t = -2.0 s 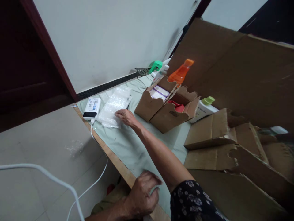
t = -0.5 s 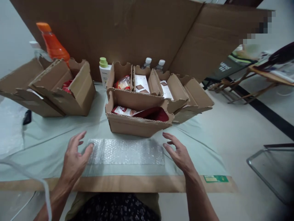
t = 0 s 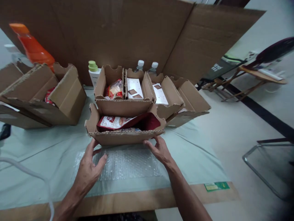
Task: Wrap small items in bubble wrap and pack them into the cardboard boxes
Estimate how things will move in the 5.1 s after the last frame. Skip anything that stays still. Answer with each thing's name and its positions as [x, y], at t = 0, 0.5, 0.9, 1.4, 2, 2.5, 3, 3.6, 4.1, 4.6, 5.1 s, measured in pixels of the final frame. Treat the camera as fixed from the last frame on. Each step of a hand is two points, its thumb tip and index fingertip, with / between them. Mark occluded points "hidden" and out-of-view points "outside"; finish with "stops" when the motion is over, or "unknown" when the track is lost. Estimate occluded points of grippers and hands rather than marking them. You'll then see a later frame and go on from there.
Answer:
bubble wrap sheet: [122, 165] [122, 165] [116, 164] [113, 163] [93, 169] [84, 168] [88, 155] [87, 159] [83, 164] [82, 171] [79, 177]
left hand: [105, 152]/[98, 136] [107, 151]/[97, 132] [95, 169]/[100, 162] [81, 168]/[78, 161] [78, 137]/[71, 122] outside/[76, 188] [81, 175]/[80, 158] [76, 182]/[80, 171] [71, 189]/[75, 177] [71, 192]/[73, 179] [69, 187]/[69, 174]
right hand: [144, 140]/[145, 137] [147, 138]/[147, 133] [120, 174]/[116, 165] [149, 154]/[147, 148] [109, 198]/[109, 171] [97, 192]/[94, 186] [96, 192]/[88, 183] [95, 184]/[90, 178] [92, 183]/[88, 176] [90, 184]/[86, 176] [89, 181]/[84, 172]

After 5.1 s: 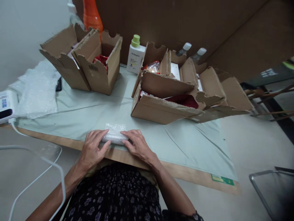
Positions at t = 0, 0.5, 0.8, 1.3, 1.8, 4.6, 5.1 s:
bubble wrap sheet: [114, 135] [115, 131] [119, 143] [156, 139] [182, 93] [160, 127] [139, 128]
cardboard box with dark red and white pouch: [165, 101] [165, 101] [165, 101] [165, 101] [165, 101] [158, 116] [130, 122]
left hand: [109, 138]/[110, 130] [106, 136]/[99, 124] [112, 140]/[107, 124] [132, 137]/[130, 116] [140, 112]/[146, 110] [134, 130]/[126, 122] [115, 135]/[107, 128]
right hand: [122, 140]/[118, 133] [121, 136]/[117, 130] [126, 151]/[129, 132] [163, 144]/[162, 138] [198, 88]/[192, 84] [173, 142]/[178, 124] [156, 129]/[156, 116]

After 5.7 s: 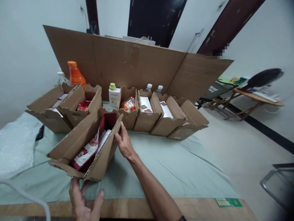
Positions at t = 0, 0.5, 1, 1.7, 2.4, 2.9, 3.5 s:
bubble wrap sheet: [105, 139] [105, 134] [110, 108] stops
cardboard box with dark red and white pouch: [90, 146] [91, 136] [105, 109] stops
cardboard box with bright red snack bags: [83, 106] [83, 106] [83, 106] [80, 107] [103, 167] [131, 143] [137, 135]
left hand: [99, 186]/[76, 174] [105, 183]/[87, 168] [112, 145]/[103, 132] [82, 171]/[83, 163] [62, 185]/[51, 164] unknown
right hand: [113, 132]/[119, 120] [112, 127]/[113, 118] [117, 138]/[115, 132] [88, 124]/[85, 110] [145, 156]/[142, 146] [149, 158]/[152, 147] [154, 155]/[154, 146]

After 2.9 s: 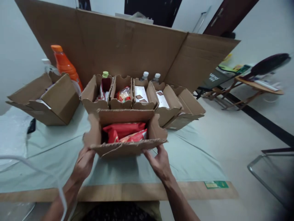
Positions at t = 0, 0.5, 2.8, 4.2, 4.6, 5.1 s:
bubble wrap sheet: hidden hidden outside [92, 173] [93, 155] [92, 154]
cardboard box with bright red snack bags: [125, 134] [132, 125] [135, 123] stops
right hand: [143, 148]/[146, 137] [148, 144]/[149, 136] [112, 177]/[109, 177] [104, 207]/[95, 207] [102, 166]/[102, 170] [101, 181]/[95, 176]

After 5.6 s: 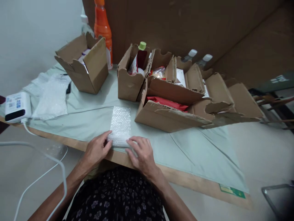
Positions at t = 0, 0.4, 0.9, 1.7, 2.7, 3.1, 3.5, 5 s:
bubble wrap sheet: [120, 127] [120, 130] [124, 124] [125, 142] [194, 82] [154, 103] [155, 98] [97, 127]
cardboard box with bright red snack bags: [171, 109] [171, 109] [171, 109] [171, 109] [171, 109] [171, 109] [171, 109] [113, 119]
left hand: [111, 139]/[112, 132] [110, 144]/[115, 137] [111, 137]/[108, 130] [124, 144]/[121, 137] [148, 118]/[151, 100] [150, 116]/[152, 116] [147, 114]/[140, 92] [107, 142]/[99, 131]
right hand: [126, 146]/[124, 139] [125, 143]/[121, 138] [126, 134]/[123, 129] [130, 150]/[131, 132] [207, 86]/[209, 84] [159, 98]/[157, 103] [183, 91]/[172, 91] [136, 124]/[140, 108]

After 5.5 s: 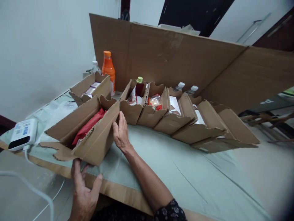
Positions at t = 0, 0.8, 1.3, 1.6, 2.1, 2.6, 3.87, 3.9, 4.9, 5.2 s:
bubble wrap sheet: [97, 144] [98, 131] hidden hidden hidden hidden hidden hidden hidden hidden
cardboard box with bright red snack bags: [86, 132] [97, 117] [111, 99] stops
cardboard box with white and purple packs: [90, 89] [90, 89] [90, 89] [90, 89] [92, 94] [82, 110] [153, 132] [153, 132] [154, 129] [154, 129]
left hand: [100, 172]/[77, 157] [109, 155]/[95, 139] [119, 125]/[110, 111] [119, 125]/[110, 111] [89, 157]/[89, 147] [72, 159]/[59, 149] [132, 140]/[125, 129] [131, 140]/[124, 129] [103, 160]/[106, 152] [101, 160]/[105, 152]
right hand: [113, 122]/[119, 111] [117, 122]/[116, 116] [121, 123]/[118, 121] [121, 124]/[118, 122] [89, 104]/[87, 94] [87, 125]/[86, 126] [166, 154]/[167, 148] [165, 154]/[166, 149] [96, 146]/[92, 148] [53, 139]/[54, 135]

